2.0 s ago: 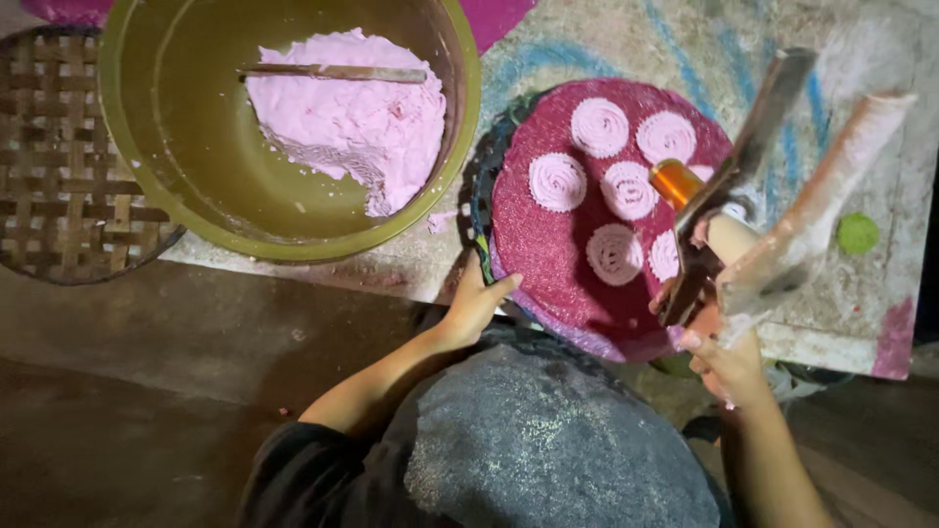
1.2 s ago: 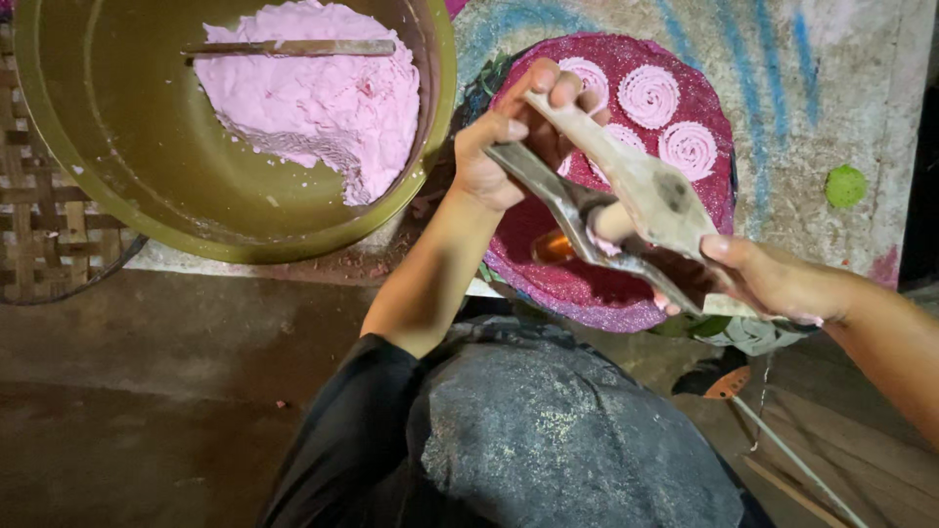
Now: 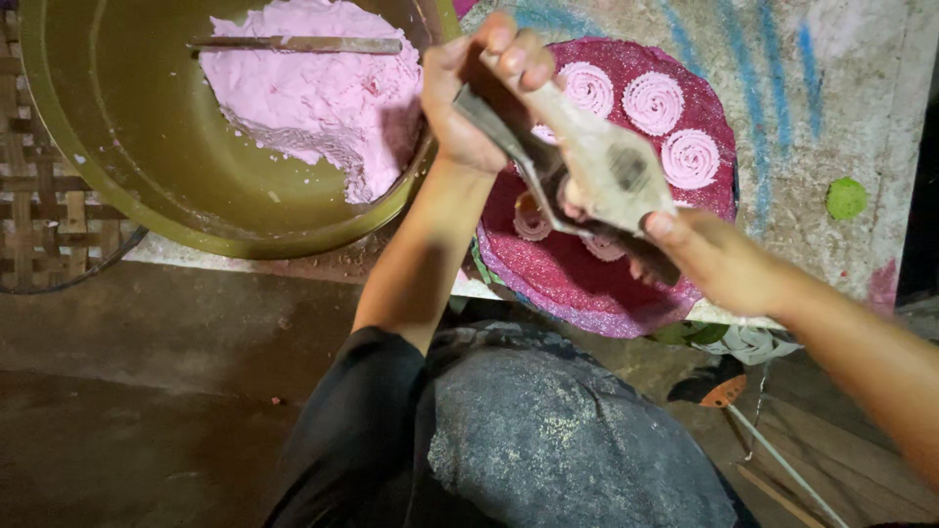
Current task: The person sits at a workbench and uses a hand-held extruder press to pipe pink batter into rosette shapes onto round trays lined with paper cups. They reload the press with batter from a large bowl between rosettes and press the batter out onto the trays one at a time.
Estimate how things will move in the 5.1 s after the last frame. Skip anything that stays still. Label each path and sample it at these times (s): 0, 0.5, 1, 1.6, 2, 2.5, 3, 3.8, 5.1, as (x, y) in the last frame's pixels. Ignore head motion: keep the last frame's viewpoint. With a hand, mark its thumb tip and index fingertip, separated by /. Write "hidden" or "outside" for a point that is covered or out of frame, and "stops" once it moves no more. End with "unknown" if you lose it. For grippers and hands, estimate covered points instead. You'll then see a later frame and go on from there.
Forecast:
hand-held extruder press: (599, 173) (608, 156) (634, 167) (683, 163) (765, 187) (765, 213) (749, 205) (722, 148) (625, 180)
left hand: (461, 44)/(491, 56) (475, 22)/(507, 33) (511, 33)/(545, 42) (550, 224)/(544, 177) (514, 216)/(517, 190) (672, 293)/(730, 232) (674, 274)/(692, 273) (418, 101)/(425, 33) (474, 66)/(514, 100)
right hand: (664, 222)/(662, 272) (665, 197)/(660, 253) (700, 200)/(695, 257) (743, 220)/(676, 210) (804, 244)/(674, 263) (764, 253)/(697, 316) (751, 241)/(677, 298) (825, 205)/(653, 201) (687, 208)/(689, 246)

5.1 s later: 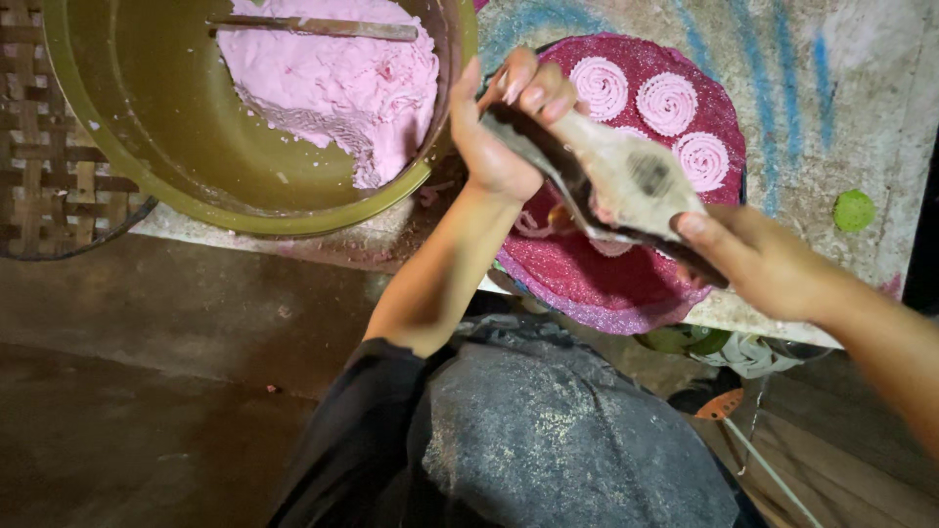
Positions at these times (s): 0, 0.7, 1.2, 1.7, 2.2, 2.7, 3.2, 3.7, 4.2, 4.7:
hand-held extruder press: (619, 183) (595, 163) (619, 154) (635, 172) (589, 140) (583, 126) (643, 162) (705, 200) (717, 199) (700, 149)
left hand: (471, 59)/(510, 96) (439, 26)/(486, 66) (470, 19)/(509, 57) (498, 51)/(529, 84) (475, 42)/(522, 43) (504, 177)/(485, 126) (505, 242)/(511, 208) (514, 242)/(517, 202) (542, 247)/(534, 188) (401, 159)/(390, 121)
right hand: (680, 216)/(682, 255) (656, 199)/(651, 233) (676, 186)/(676, 232) (689, 197)/(702, 252) (654, 174)/(648, 213) (648, 162)/(622, 178) (706, 219)/(637, 219) (776, 272)/(709, 235) (799, 270)/(723, 237) (764, 208)/(695, 183)

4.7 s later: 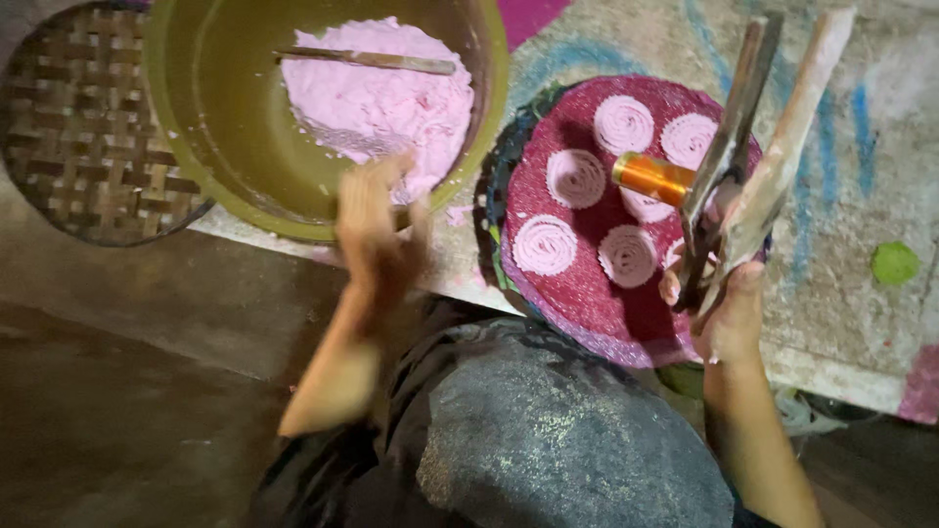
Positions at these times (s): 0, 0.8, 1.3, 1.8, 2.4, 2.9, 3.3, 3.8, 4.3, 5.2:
hand-held extruder press: (726, 198) outside outside stops
dark red mesh mat with rosettes: (628, 213) (628, 213) (628, 213) (618, 213) (695, 159) (890, 119) (879, 115) stops
stack of magenta mesh mats: (616, 351) (616, 351) (616, 351) (616, 351) (616, 351) (616, 351) (616, 351) (616, 351) (616, 351) (673, 193)
round black perforated tray: (616, 217) (616, 217) (616, 217) (616, 217) (616, 217) (616, 217) (616, 217) (616, 217) (644, 168) (647, 207)
left hand: (414, 198)/(406, 165) (320, 278)/(347, 263) (442, 230)/(450, 200) (526, 211)/(517, 197) (660, 130)/(660, 118) outside (837, 64)/(856, 37) (569, 229)/(514, 206) (614, 255)/(616, 236) (598, 291)/(591, 249)
right hand: (763, 272)/(702, 238) outside (663, 93)/(683, 69) (767, 186)/(776, 181) outside outside outside (875, 42)/(885, 42) (860, 155)/(858, 158) (779, 251)/(833, 248)

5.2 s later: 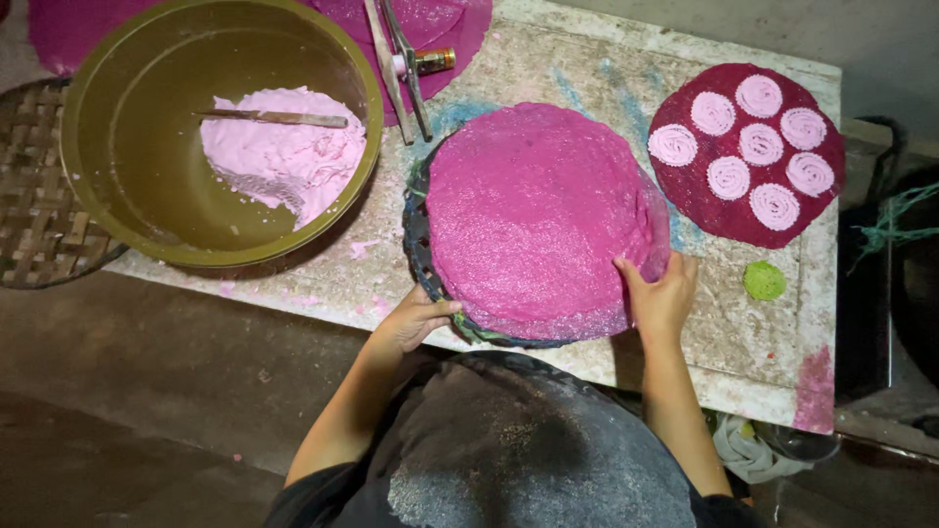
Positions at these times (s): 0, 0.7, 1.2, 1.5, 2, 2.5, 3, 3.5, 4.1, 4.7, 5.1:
hand-held extruder press: (403, 65) (403, 65) (403, 65) (403, 65) (401, 42) (518, 253) (503, 255) (525, 248) (536, 227) (538, 239) (544, 252)
stack of magenta mesh mats: (543, 220) (544, 225) (525, 228) stops
left hand: (459, 305)/(459, 269) (417, 262)/(441, 251) (420, 256)/(418, 241) (369, 274)/(357, 247) (264, 272)/(281, 246) (292, 90)/(339, 92) (333, 130)/(352, 163) (328, 118)/(346, 150) (336, 95)/(355, 123) (334, 99)/(361, 116) (410, 203)/(433, 203)
right hand: (621, 261)/(664, 255) (619, 267)/(646, 228) (624, 231)/(673, 206) (377, 123)/(389, 78) (299, 38)/(327, 33) (469, 241)/(460, 283) (445, 245)/(472, 279) (455, 237)/(486, 266) (458, 217)/(492, 255) (475, 228)/(498, 273) (492, 249)/(500, 294)

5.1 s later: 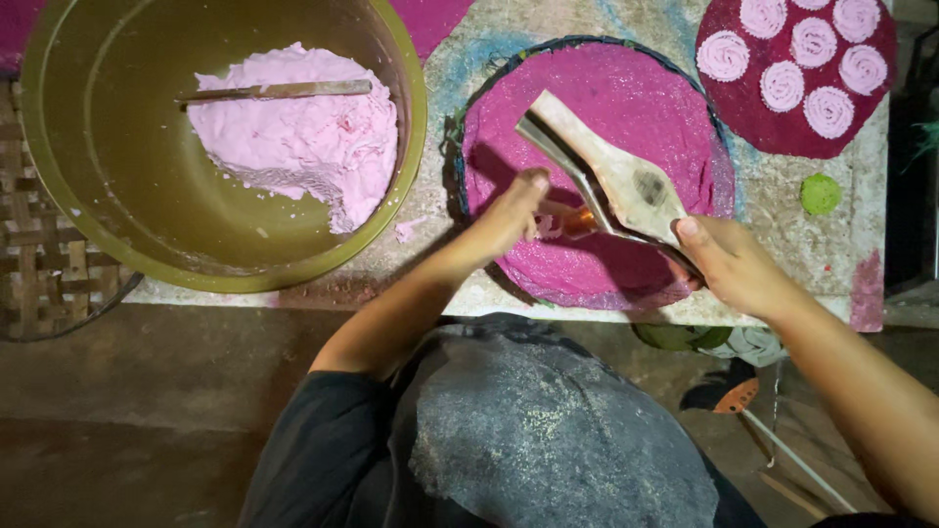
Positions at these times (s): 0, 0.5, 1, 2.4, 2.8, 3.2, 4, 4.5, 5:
hand-held extruder press: (624, 194) (684, 143) (587, 164) (245, 50) (291, 279) (239, 178) (296, 155) (153, 159) (173, 191)
flat wooden spatula stick: (276, 91) (276, 91) (276, 91) (276, 91) (276, 91) (276, 91) (276, 91) (274, 83) (353, 138)
left hand: (543, 174)/(549, 166) (540, 224)/(549, 203) (499, 116)/(505, 66) (184, 140)/(111, 74) (112, 329)/(157, 261) (47, 183)/(92, 152) (215, 201)/(227, 185) (87, 172)/(47, 148) (110, 178)/(38, 147)
right hand: (680, 220)/(675, 265) (738, 188)/(689, 219) (660, 192)/(642, 241) (223, 89)/(256, 79) (175, 294)/(173, 204) (281, 244)/(316, 211) (233, 125)/(114, 129) (222, 72)/(200, 60) (277, 111)/(271, 109)

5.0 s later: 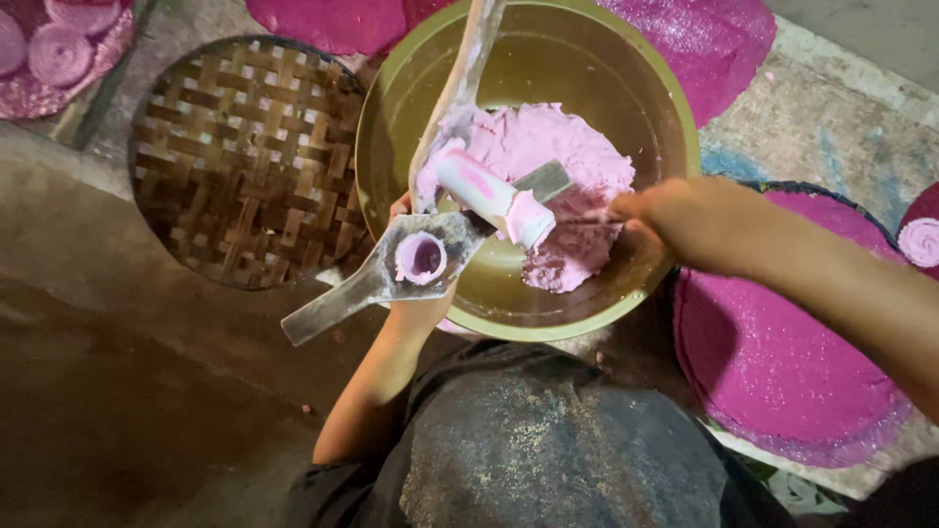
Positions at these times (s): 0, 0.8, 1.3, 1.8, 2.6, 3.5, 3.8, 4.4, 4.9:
hand-held extruder press: (440, 227) (442, 234) (515, 245) (495, 206) (517, 227) (473, 141) (512, 142) (537, 153) (746, 403)
flat wooden spatula stick: (587, 220) (585, 290) (598, 244) (602, 229) (568, 227) (466, 284) (551, 148) (639, 231) (639, 231)
left hand: (473, 240)/(436, 198) (474, 242)/(442, 203) (525, 278)/(522, 219) (516, 245)/(511, 225) (517, 257)/(512, 185) (490, 166)/(476, 117) (527, 171)/(472, 90) (530, 216)/(535, 191) (717, 422)/(735, 388)
right hand: (637, 230)/(620, 220) (631, 305)/(600, 287) (702, 267)/(676, 254) (708, 290)/(710, 266) (732, 285)/(693, 254) (549, 319)/(521, 290) (606, 217)/(598, 175) (645, 209)/(687, 121) (828, 449)/outside

